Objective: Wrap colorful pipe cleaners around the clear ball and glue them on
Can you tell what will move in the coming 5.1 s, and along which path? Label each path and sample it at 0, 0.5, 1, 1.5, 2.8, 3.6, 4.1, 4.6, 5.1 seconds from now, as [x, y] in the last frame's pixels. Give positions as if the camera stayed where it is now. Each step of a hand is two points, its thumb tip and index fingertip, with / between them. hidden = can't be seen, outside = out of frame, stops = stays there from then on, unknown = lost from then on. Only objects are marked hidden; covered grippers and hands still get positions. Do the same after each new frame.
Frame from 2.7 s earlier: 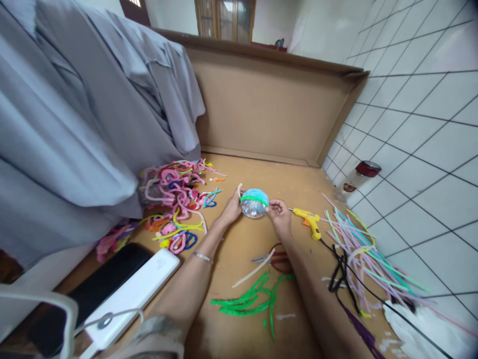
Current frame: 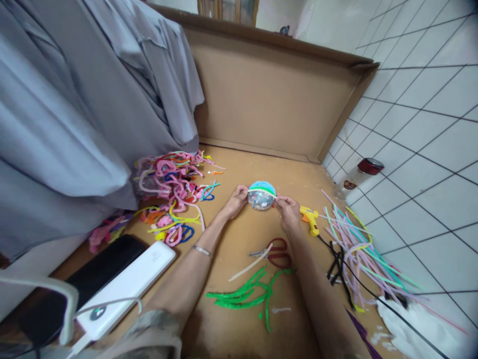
pale cream pipe cleaner: [261, 189] [262, 190] [262, 190] [262, 190] [262, 192] [256, 185] [228, 174] [253, 177] [263, 194]
left hand: [250, 187]/[245, 194] [251, 191]/[245, 196] [250, 194]/[246, 194] [250, 196]/[246, 194] [251, 197]/[249, 193] [244, 191]/[245, 186] [243, 191]/[242, 187] [247, 194]/[244, 191] [247, 194]/[244, 192]
right hand: [276, 199]/[277, 201] [273, 200]/[276, 201] [274, 200]/[277, 200] [274, 200]/[278, 200] [276, 201]/[280, 202] [270, 197]/[272, 197] [269, 198]/[272, 198] [268, 203]/[270, 205] [267, 205]/[273, 199]

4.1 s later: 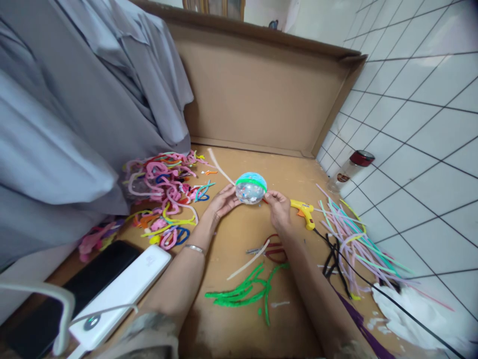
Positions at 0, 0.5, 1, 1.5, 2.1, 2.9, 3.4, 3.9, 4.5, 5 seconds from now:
pale cream pipe cleaner: [222, 173] [247, 174] [258, 190] [257, 190] [263, 190] [268, 190] [269, 190] [270, 190] [265, 190] [261, 191]
left hand: [238, 188]/[237, 185] [242, 191]/[239, 189] [242, 191]/[239, 189] [241, 190]/[239, 189] [245, 192]/[242, 191] [249, 194]/[245, 193] [249, 196]/[246, 186] stops

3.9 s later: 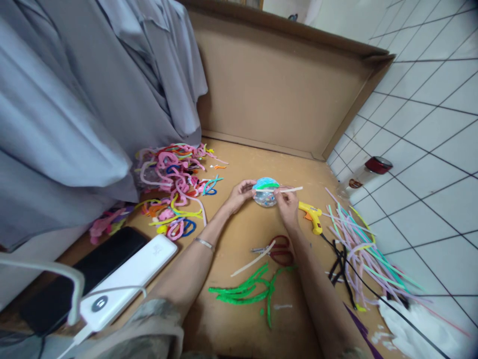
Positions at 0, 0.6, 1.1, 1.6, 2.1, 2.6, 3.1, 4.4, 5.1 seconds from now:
pale cream pipe cleaner: [279, 190] [274, 190] [270, 191] [268, 189] [266, 189] stops

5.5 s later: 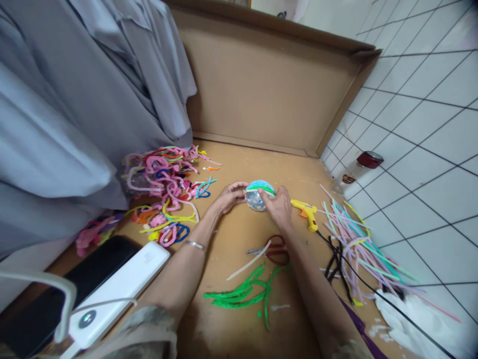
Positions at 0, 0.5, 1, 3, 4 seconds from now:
right hand: [261, 189]/[271, 193] [263, 189]/[272, 193] [262, 190]/[273, 193] [277, 187]/[273, 191] [266, 194]/[263, 196]

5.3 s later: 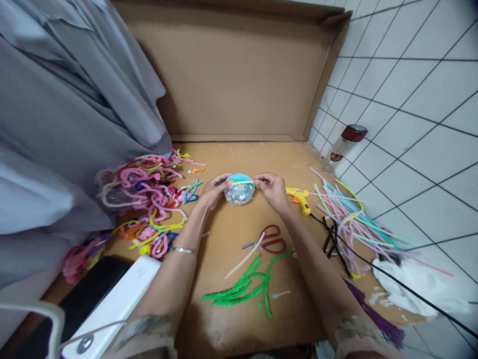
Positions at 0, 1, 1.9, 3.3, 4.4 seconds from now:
left hand: [234, 182]/[232, 176] [235, 182]/[234, 176] [235, 182]/[234, 176] [240, 178]/[246, 175] [254, 192]/[244, 170]
right hand: [255, 181]/[251, 181] [251, 190]/[255, 190] [253, 191]/[255, 192] [255, 183]/[248, 185] [255, 182]/[248, 183]

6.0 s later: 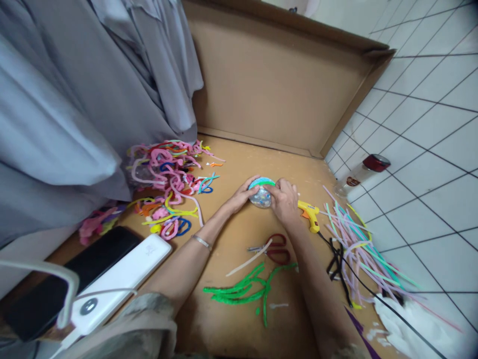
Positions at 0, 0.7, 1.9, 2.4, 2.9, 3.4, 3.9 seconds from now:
left hand: [259, 187]/[261, 176] [255, 186]/[257, 176] [259, 182]/[258, 186] [258, 184]/[257, 186] [257, 183]/[257, 186] [256, 183]/[256, 185] [256, 183]/[253, 185]
right hand: [270, 189]/[263, 187] [276, 190]/[270, 188] [275, 195]/[270, 197] [279, 192]/[275, 193] [276, 195]/[274, 195] [274, 195]/[276, 192] [272, 189]/[271, 189]

